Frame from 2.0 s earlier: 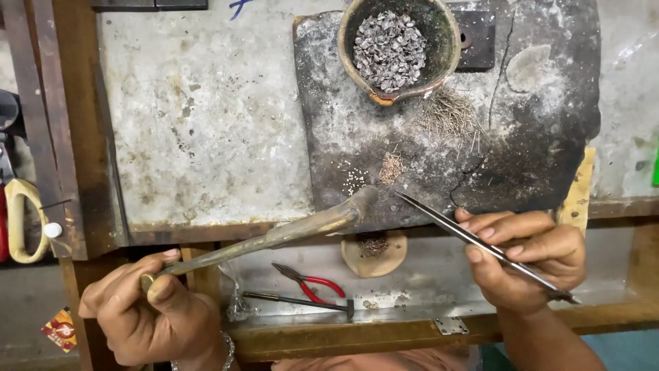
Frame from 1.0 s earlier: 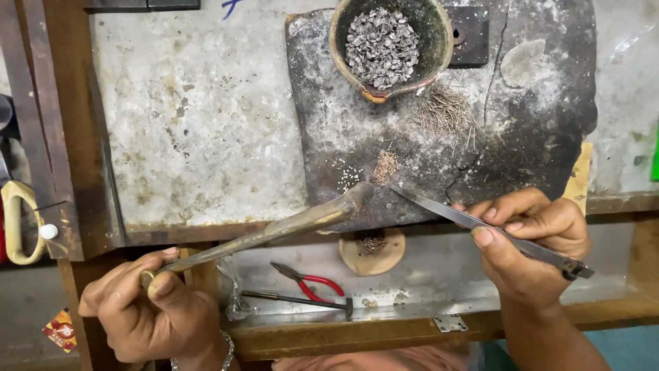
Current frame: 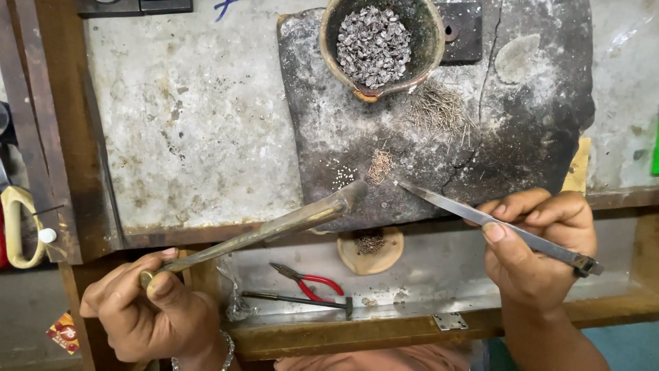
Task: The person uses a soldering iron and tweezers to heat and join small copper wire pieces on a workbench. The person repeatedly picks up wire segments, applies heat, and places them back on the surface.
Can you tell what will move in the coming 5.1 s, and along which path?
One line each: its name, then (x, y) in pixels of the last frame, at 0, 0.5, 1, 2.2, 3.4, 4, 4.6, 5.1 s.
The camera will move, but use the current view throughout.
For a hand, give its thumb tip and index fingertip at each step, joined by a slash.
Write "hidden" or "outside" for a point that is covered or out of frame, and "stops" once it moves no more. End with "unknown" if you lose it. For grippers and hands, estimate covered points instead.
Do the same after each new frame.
brass soldering torch: (264, 233) (264, 232) (264, 235) (282, 253) (284, 247) stops
long steel tweezers: (498, 226) (497, 225) (501, 232) (485, 243) stops
tiny copper wire piece: (395, 182) (395, 182) (386, 204) stops
left hand: (156, 275)/(150, 267) (156, 276)/(149, 269) (155, 278)/(148, 270) (176, 284)/(169, 268) (179, 278)/(172, 267) stops
right hand: (493, 228)/(539, 221) (492, 227)/(540, 220) (489, 240)/(540, 234) (481, 255)/(526, 255) stops

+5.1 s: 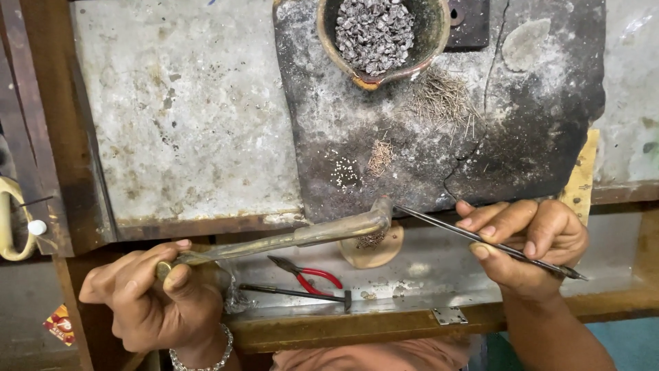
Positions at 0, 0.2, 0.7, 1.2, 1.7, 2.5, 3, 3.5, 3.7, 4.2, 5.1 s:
brass soldering torch: (281, 240) (281, 242) (278, 244) (278, 243) (263, 231) (256, 230) (258, 228) (258, 226) (259, 226) (261, 227) (266, 229)
long steel tweezers: (490, 242) (489, 242) (487, 243) (488, 243) (484, 242) (474, 235) (480, 234) (477, 230) (478, 227) (477, 227) (503, 230)
tiny copper wire piece: hidden hidden hidden hidden hidden hidden hidden hidden hidden (371, 178) (391, 183)
left hand: (170, 270)/(166, 258) (171, 272)/(167, 259) (167, 275)/(162, 262) (166, 274)/(161, 263) (151, 273)/(147, 265) (140, 276)/(139, 265) (143, 274)/(142, 262) (146, 272)/(143, 261) (146, 273)/(144, 261) (148, 272)/(145, 260) (159, 266)/(155, 261)
right hand: (480, 252)/(527, 252) (479, 253)/(527, 252) (479, 254)/(526, 253) (479, 255)/(524, 254) (479, 254)/(525, 253) (464, 256)/(509, 258) (484, 240)/(505, 241) (478, 235)/(507, 239) (482, 231)/(510, 238) (471, 238)/(510, 236) (492, 236)/(530, 239)

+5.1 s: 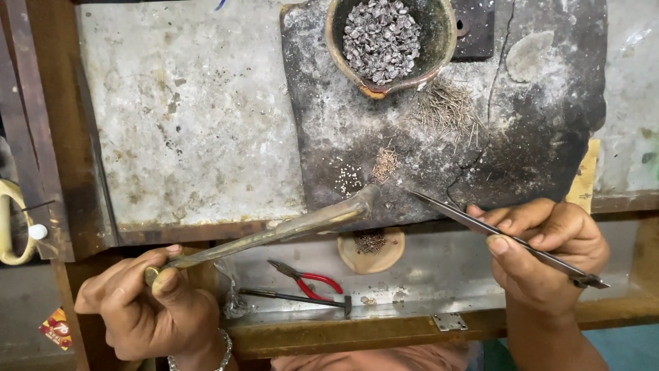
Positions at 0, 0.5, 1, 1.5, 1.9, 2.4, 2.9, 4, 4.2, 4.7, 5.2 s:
brass soldering torch: (270, 234) (291, 236) (286, 239) (295, 254) (295, 254) (292, 250) (296, 250) (297, 248) (296, 249) (277, 244) (273, 240)
long steel tweezers: (507, 238) (507, 244) (508, 245) (503, 249) (501, 251) stops
tiny copper wire piece: (399, 183) (399, 183) (399, 183) (399, 183) (399, 183) (399, 183) (399, 183) (399, 183) (399, 183) (399, 183) (402, 208)
left hand: (164, 272)/(158, 265) (190, 265)/(183, 256) (180, 268)/(174, 261) (187, 284)/(177, 265) (189, 283)/(177, 270) (188, 283)/(175, 267) (186, 279)/(178, 265) (188, 275)/(181, 264) (188, 277)/(181, 265) (170, 278)/(165, 265) (165, 278)/(158, 263)
right hand: (495, 244)/(533, 247) (505, 250)/(541, 251) (501, 253)/(539, 255) (499, 257)/(536, 261) (495, 260)/(534, 262) (494, 261)/(531, 264) stops

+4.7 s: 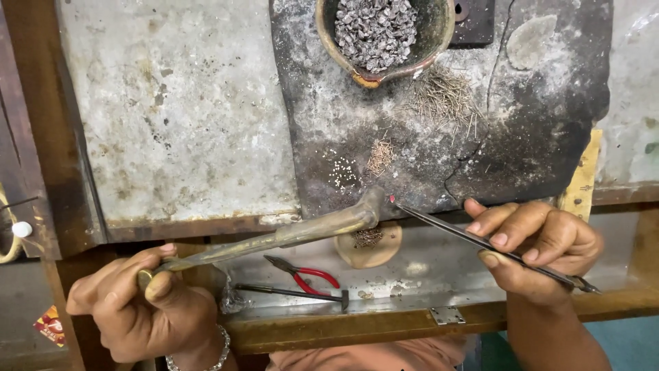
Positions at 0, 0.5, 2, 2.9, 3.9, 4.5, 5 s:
brass soldering torch: (270, 240) (265, 236) (257, 234) (285, 237) (301, 241) stops
long steel tweezers: (497, 248) (498, 248) (451, 258) (514, 247) stops
left hand: (157, 277)/(153, 263) (151, 277)/(146, 261) (137, 280)/(137, 267) (171, 269)/(169, 262) (192, 273)/(184, 258) (184, 272)/(181, 259) (190, 269)/(183, 255)
right hand: (491, 258)/(527, 261) (490, 257)/(529, 261) (430, 273)/(460, 286) (504, 256)/(539, 259) (504, 255)/(541, 258) (499, 254)/(537, 258) (500, 259)/(535, 260)

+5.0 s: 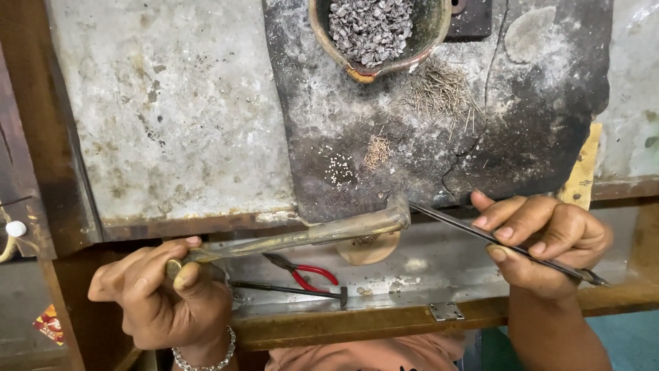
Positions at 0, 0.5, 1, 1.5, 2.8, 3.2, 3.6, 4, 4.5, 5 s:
brass soldering torch: (295, 238) (295, 238) (295, 239) (296, 238) (285, 240) (293, 240) (294, 239) (278, 238) (271, 236) (265, 240)
long steel tweezers: (508, 243) (506, 243) (505, 244) (506, 244) (503, 240) (507, 241) (507, 241) (501, 241) (500, 242) (525, 228)
left hand: (185, 267)/(178, 253) (184, 267)/(179, 254) (185, 272)/(178, 257) (184, 269)/(180, 255) (171, 269)/(167, 260) (178, 272)/(176, 256) (180, 270)/(176, 256) (163, 274)/(158, 260) (157, 272)/(154, 262) (152, 277)/(146, 265)
right hand: (497, 254)/(531, 255) (494, 252)/(532, 254) (495, 254)/(531, 257) (499, 255)/(533, 256) (494, 248)/(533, 250) (495, 249)/(532, 250) (495, 250)/(532, 251) (495, 251)/(532, 253) (495, 254)/(532, 253) (519, 237)/(556, 231)

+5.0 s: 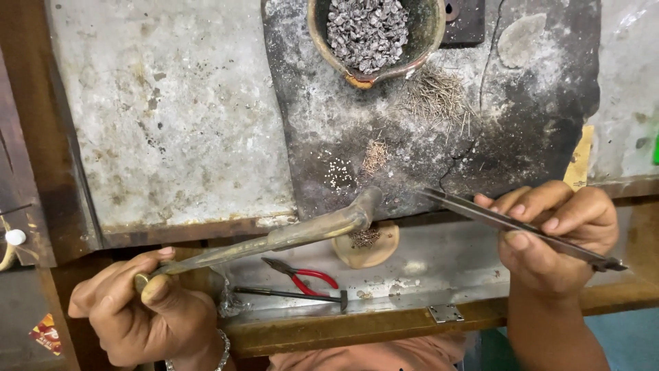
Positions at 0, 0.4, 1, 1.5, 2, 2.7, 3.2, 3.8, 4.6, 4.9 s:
brass soldering torch: (266, 243) (261, 242) (253, 233) (261, 235) (258, 237) (267, 234) (287, 240) (295, 237) stops
long steel tweezers: (523, 229) (568, 187) (554, 213) (552, 238) (536, 222) (532, 214) (522, 220) (514, 222) stops
thin straight wire segment: hidden hidden (479, 124) (447, 172) (425, 172) (408, 180) stops
left hand: (153, 281)/(147, 269) (147, 276)/(151, 269) (147, 280)/(141, 262) (150, 281)/(152, 264) (147, 285)/(143, 267) (161, 276)/(152, 263) (176, 265)/(172, 257) (190, 262)/(179, 252) stops
right hand: (517, 238)/(553, 231) (572, 191)/(611, 195) (530, 216)/(575, 227) (533, 248)/(577, 256) (534, 222)/(556, 225) (514, 216)/(556, 217) (507, 225)/(547, 223) (504, 229)/(541, 224) stops

